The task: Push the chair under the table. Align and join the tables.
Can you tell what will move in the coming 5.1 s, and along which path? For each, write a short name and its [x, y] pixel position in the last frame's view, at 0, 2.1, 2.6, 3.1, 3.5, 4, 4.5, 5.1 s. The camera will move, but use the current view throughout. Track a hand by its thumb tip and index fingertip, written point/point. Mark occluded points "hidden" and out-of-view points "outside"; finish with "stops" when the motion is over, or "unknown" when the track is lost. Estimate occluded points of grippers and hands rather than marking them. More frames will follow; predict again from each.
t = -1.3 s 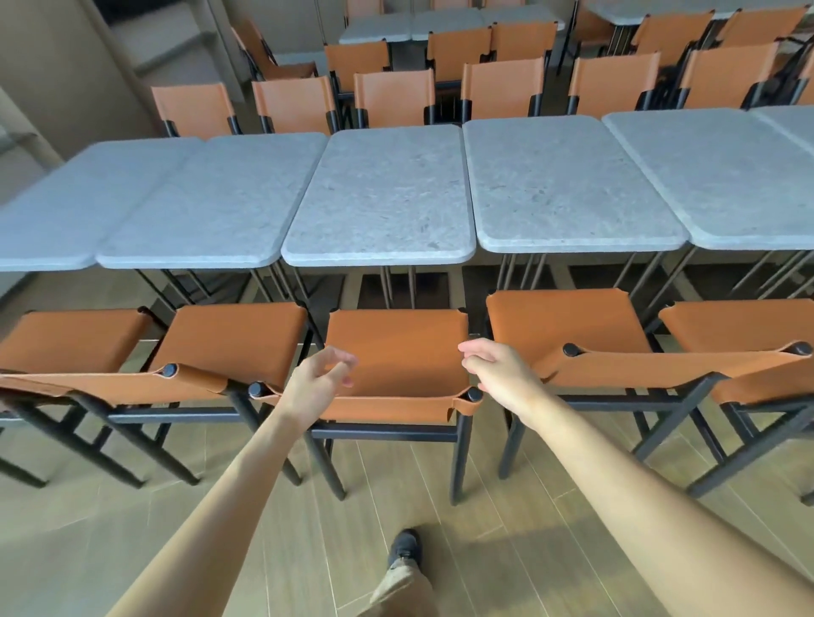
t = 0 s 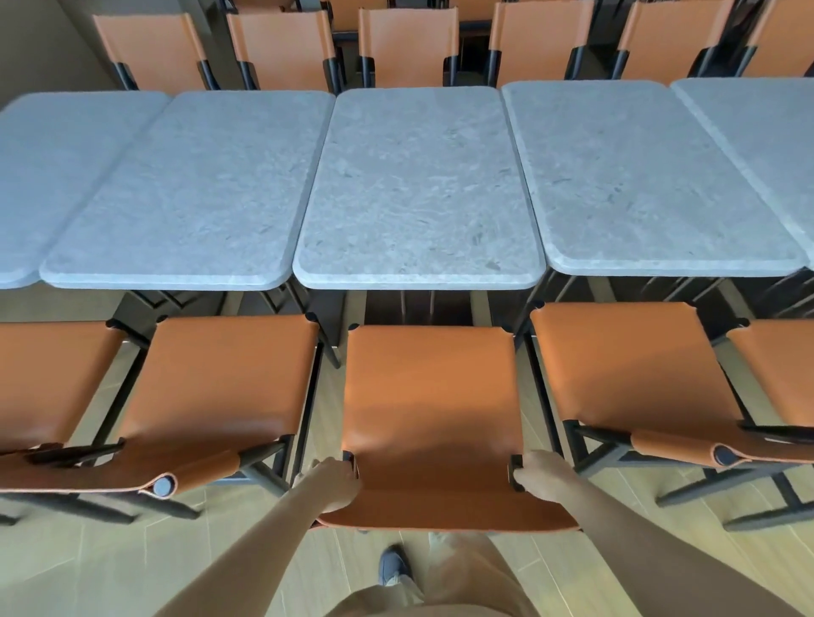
orange leather chair: [432, 426] hidden hidden [422, 385] [425, 373] [432, 370] [443, 319] [443, 319]

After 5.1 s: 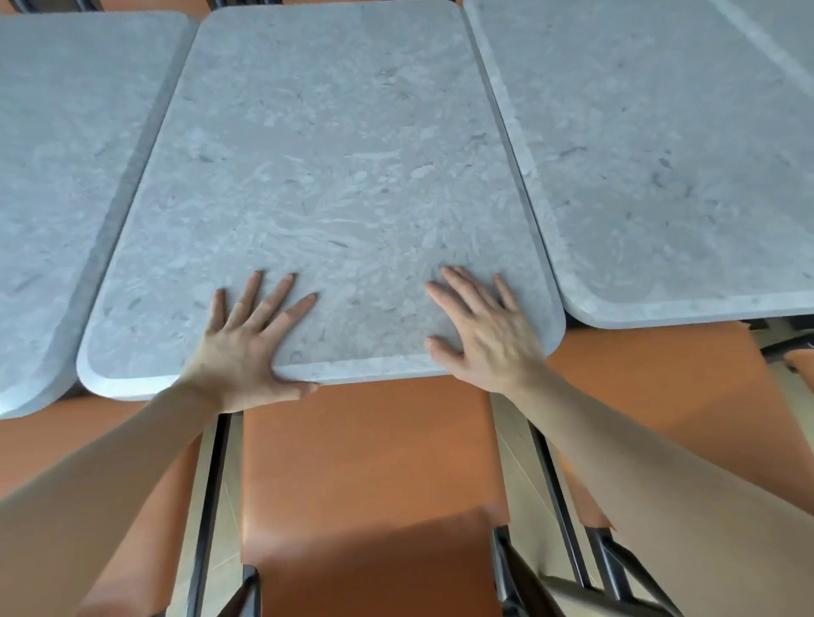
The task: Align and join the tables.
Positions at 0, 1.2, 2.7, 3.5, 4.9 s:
grey stone-top table: [328, 191] [319, 190] [348, 176] [322, 163] [322, 163]
left hand: [314, 391]/[311, 290] [313, 376]/[316, 279] [464, 247]/[476, 219] [427, 269]/[437, 272] unknown
right hand: [431, 335]/[435, 282] [428, 325]/[439, 263] [582, 293]/[633, 325] [508, 272]/[587, 263] unknown

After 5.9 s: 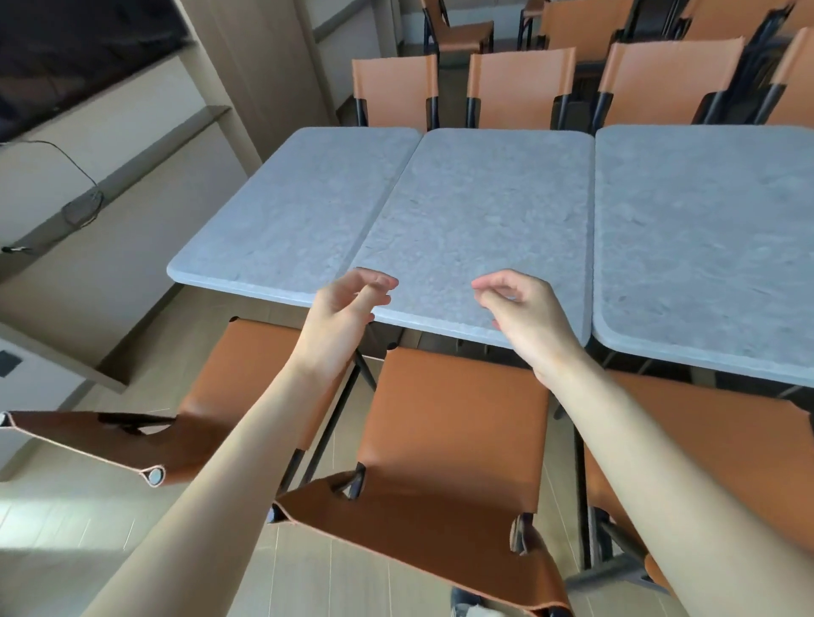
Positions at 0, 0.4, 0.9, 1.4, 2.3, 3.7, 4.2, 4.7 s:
grey stone-top table: [481, 226] [481, 226] [481, 226] [462, 236] [456, 243] [462, 245] [464, 237] [461, 238]
left hand: [382, 286]/[397, 292] [414, 291]/[420, 293] [428, 324]/[438, 294] [435, 336]/[454, 286] [436, 333]/[453, 288] [435, 331]/[456, 287] [440, 319]/[461, 277] [444, 319]/[457, 274]
right hand: [482, 292]/[468, 285] [474, 305]/[462, 296] [485, 309]/[498, 296] [508, 318]/[522, 314] [541, 321]/[547, 318] [605, 330]/[617, 338] unknown

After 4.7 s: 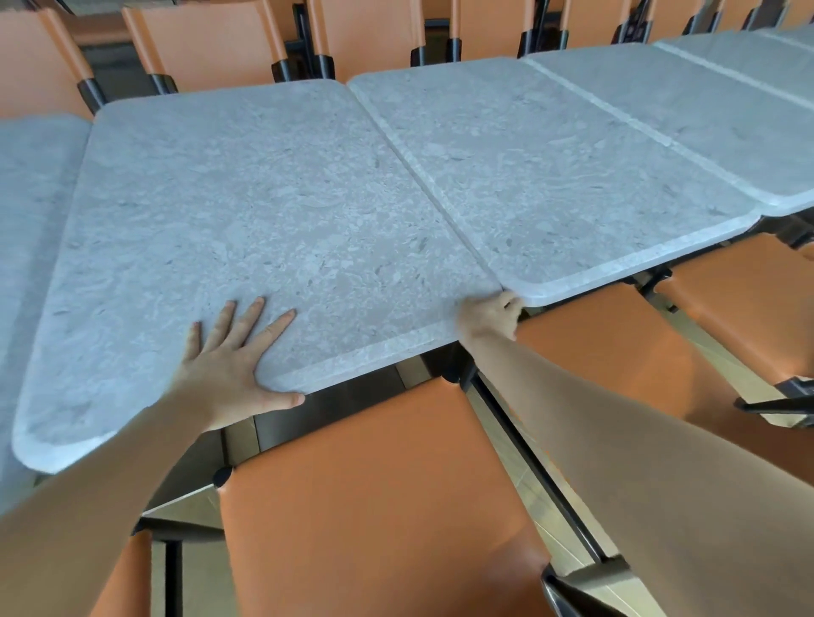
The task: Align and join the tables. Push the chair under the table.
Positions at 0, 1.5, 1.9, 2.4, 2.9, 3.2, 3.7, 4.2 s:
grey stone-top table: [254, 248] [272, 218] stops

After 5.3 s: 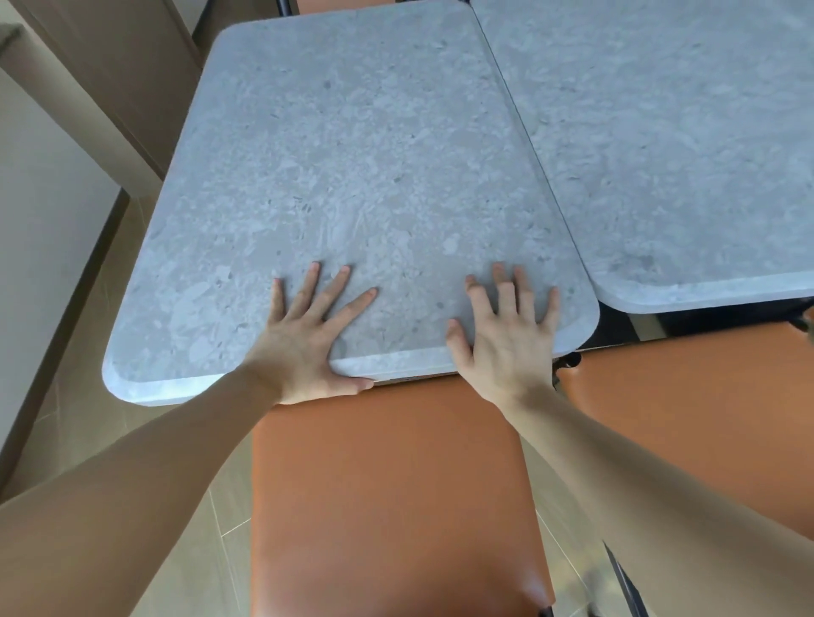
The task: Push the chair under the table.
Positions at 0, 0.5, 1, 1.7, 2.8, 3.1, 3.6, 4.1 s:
grey stone-top table: [350, 191] [350, 202] [340, 208] [338, 202] [354, 185] [358, 176] [354, 175] [318, 151]
left hand: [372, 382]/[369, 282] [369, 381]/[373, 284] [370, 379]/[376, 283] [370, 329]/[372, 262] [434, 270]/[452, 247] [434, 269]/[452, 246] [437, 267]/[455, 244] [351, 482]/[367, 447]
right hand: [458, 322]/[480, 287] [466, 319]/[479, 282] [465, 317]/[480, 279] [459, 296]/[470, 261] [564, 298]/[605, 312] [604, 291]/[649, 306] [545, 299]/[582, 305] [373, 581]/[417, 528]

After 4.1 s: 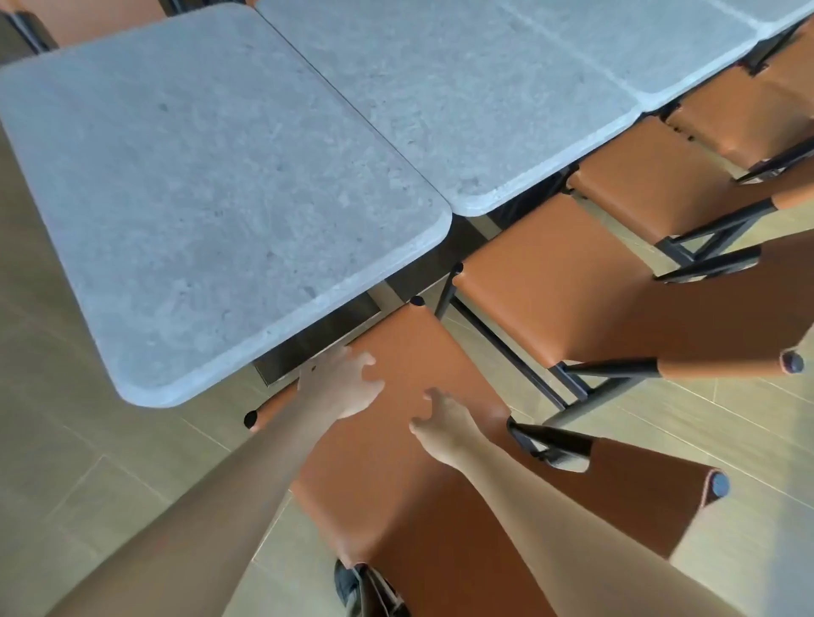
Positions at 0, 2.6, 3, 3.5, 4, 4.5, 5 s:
orange leather chair: [426, 477] [408, 429] [409, 422] [409, 422] [409, 422] [409, 422] hidden
left hand: [377, 377]/[372, 362] [428, 615]/[414, 602] outside/[443, 598] unknown
right hand: [418, 418]/[424, 387] [605, 471]/[598, 461] [643, 457]/[568, 349] unknown

